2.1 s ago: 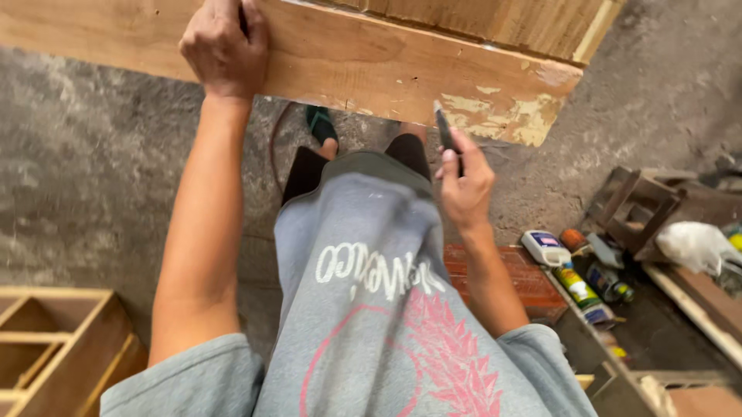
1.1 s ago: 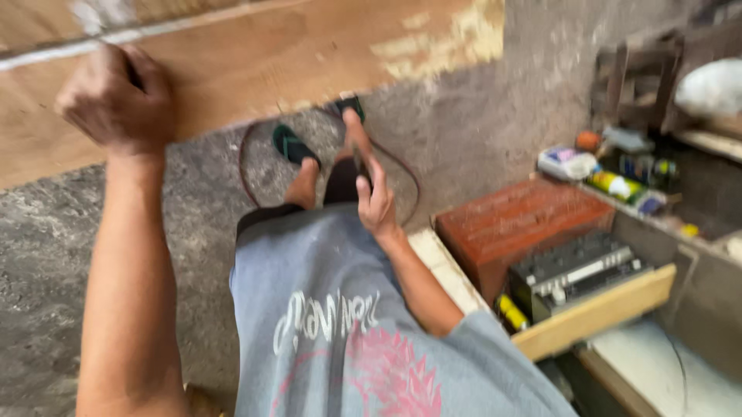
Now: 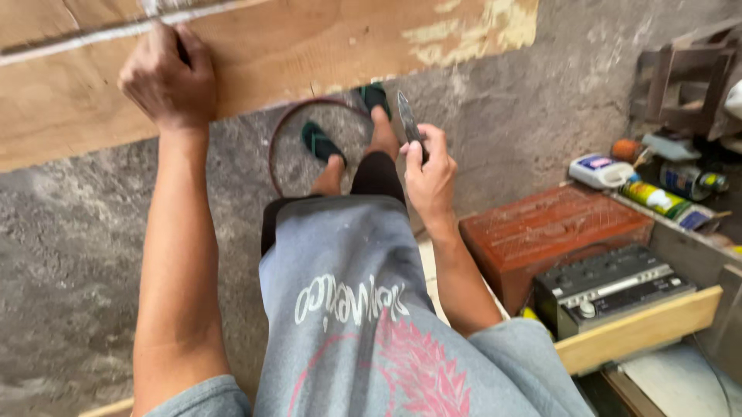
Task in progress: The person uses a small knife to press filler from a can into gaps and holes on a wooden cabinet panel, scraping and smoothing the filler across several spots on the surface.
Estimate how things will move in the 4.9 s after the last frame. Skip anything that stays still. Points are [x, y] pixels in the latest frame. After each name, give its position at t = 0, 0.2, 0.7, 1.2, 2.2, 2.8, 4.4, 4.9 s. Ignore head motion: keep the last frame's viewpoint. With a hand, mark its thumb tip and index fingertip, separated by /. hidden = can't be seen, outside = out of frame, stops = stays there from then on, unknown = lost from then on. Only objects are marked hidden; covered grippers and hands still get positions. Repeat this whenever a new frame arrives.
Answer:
small knife with black handle: [410, 123] [415, 114] [394, 111] [389, 113] outside outside outside outside
left hand: [176, 37]/[178, 53] [179, 34]/[178, 49] [180, 38]/[181, 49] [205, 24]/[197, 48] [171, 69]/[152, 26] [178, 102]/[180, 99] unknown
right hand: [414, 142]/[417, 132] [422, 134]/[426, 116] [402, 131]/[405, 111] [399, 135]/[397, 111] [529, 4]/outside outside outside outside

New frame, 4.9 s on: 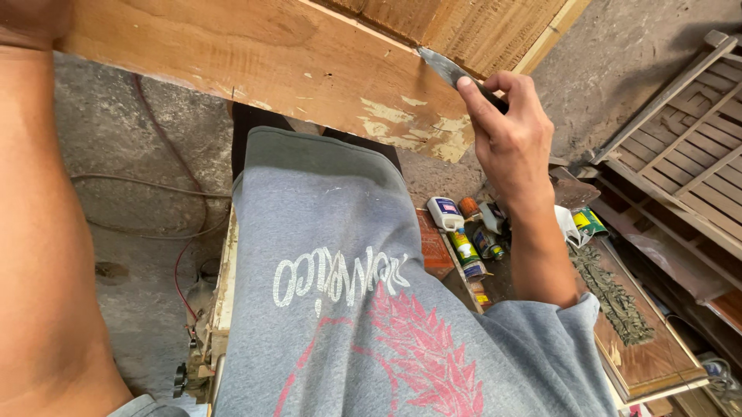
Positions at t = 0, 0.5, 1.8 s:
small knife with black handle: [461, 79] [430, 122] [362, 99]
right hand: [471, 108]/[460, 81] [434, 153]/[434, 126] [361, 83]/[358, 96]

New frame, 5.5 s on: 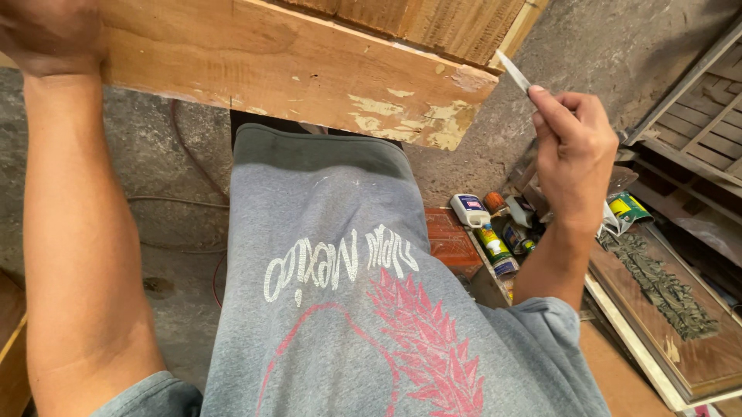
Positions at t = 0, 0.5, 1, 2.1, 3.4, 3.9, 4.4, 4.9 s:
small knife with black handle: [525, 85] [481, 94] [512, 107] [556, 46] [530, 14] [570, 42] [569, 26] [531, 75]
right hand: [533, 114]/[531, 92] [497, 121]/[496, 99] [511, 121]/[516, 107] [546, 65]/[550, 48] [538, 3]/[529, 19] [578, 52]/[588, 37] [578, 37]/[585, 19] [537, 86]/[541, 69]

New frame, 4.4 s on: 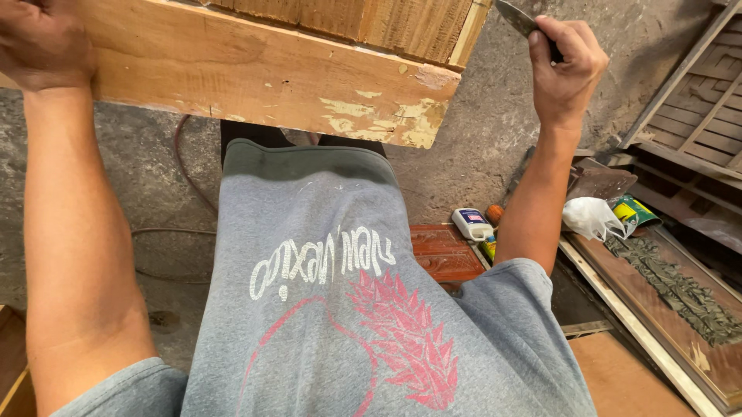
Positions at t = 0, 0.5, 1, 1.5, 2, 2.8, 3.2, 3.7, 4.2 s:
small knife with black handle: [527, 27] [495, 73] [437, 74] [448, 76] [451, 66] [428, 90] [436, 71] [422, 71] [402, 79]
left hand: [54, 3]/[58, 17] [44, 16]/[47, 30] [49, 37]/[50, 50] [46, 36]/[47, 49] [42, 39]/[44, 54] [38, 41]/[39, 56] [34, 50]/[35, 65] [41, 68]/[41, 83] [31, 63]/[32, 79]
right hand: [537, 35]/[541, 19] [503, 82]/[504, 66] [454, 92]/[445, 76] [465, 99]/[451, 85] [473, 71]/[456, 58] [451, 101]/[438, 88] [455, 90]/[442, 76] [443, 92]/[423, 75] [426, 93]/[411, 79]

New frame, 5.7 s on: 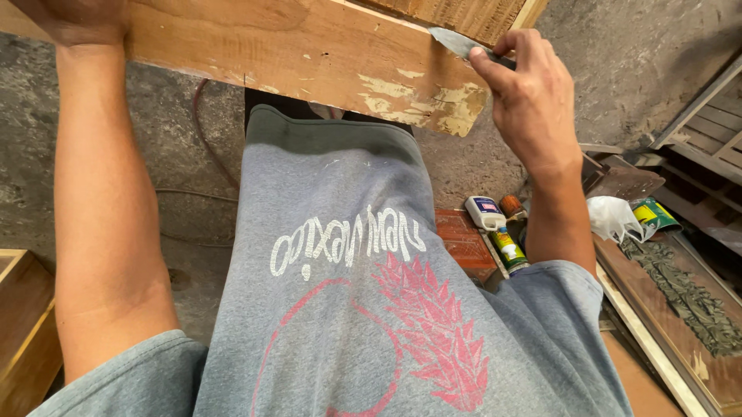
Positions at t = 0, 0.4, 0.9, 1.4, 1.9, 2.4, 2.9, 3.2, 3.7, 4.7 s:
small knife with black handle: [471, 50] [517, 64] [436, 35] [527, 65] [475, 71] [417, 60] [402, 116] [520, 85] [467, 26] [476, 48]
left hand: [64, 2]/[63, 22] [71, 1]/[69, 20] [67, 21]/[66, 41] [68, 0]/[66, 22] outside/[50, 19] outside/[45, 9] outside outside [181, 118]/[176, 102] [192, 145]/[183, 131]
right hand: [497, 75]/[476, 61] [535, 83]/[517, 71] [475, 64]/[445, 43] [554, 85]/[535, 73] [498, 81]/[488, 65] [435, 77]/[416, 62] [415, 131]/[411, 115] [513, 96]/[523, 80] [483, 38]/[487, 26] [495, 54]/[498, 39]

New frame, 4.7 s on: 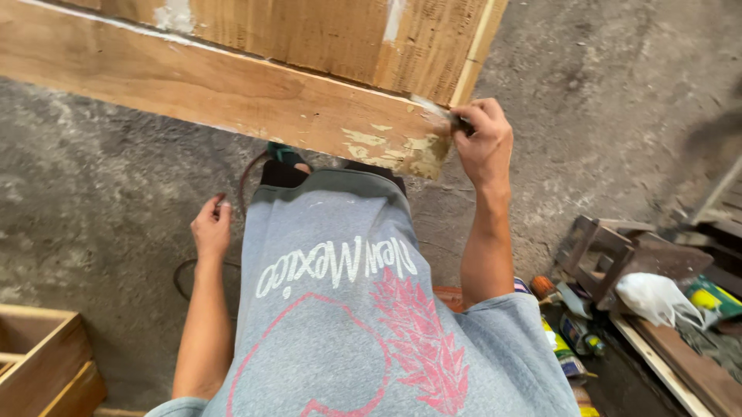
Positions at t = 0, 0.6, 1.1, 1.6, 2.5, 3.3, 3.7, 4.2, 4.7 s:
small knife with black handle: [444, 115] [445, 105] [443, 100] [487, 104] [308, 143] [422, 143] [430, 168] [414, 155] [411, 155]
left hand: [226, 203]/[222, 192] [221, 218]/[219, 210] [227, 220]/[226, 213] [239, 216]/[241, 223] [252, 259]/[256, 258] [171, 201]/[175, 194] [215, 202]/[215, 193] [218, 209]/[216, 199] [238, 210]/[235, 200]
right hand: [461, 118]/[460, 106] [462, 112]/[458, 94] [464, 108]/[462, 100] [480, 107]/[485, 110] [317, 156]/[338, 102] [407, 155]/[436, 136] [421, 175]/[433, 167] [427, 158]/[427, 153] [432, 158]/[427, 154]

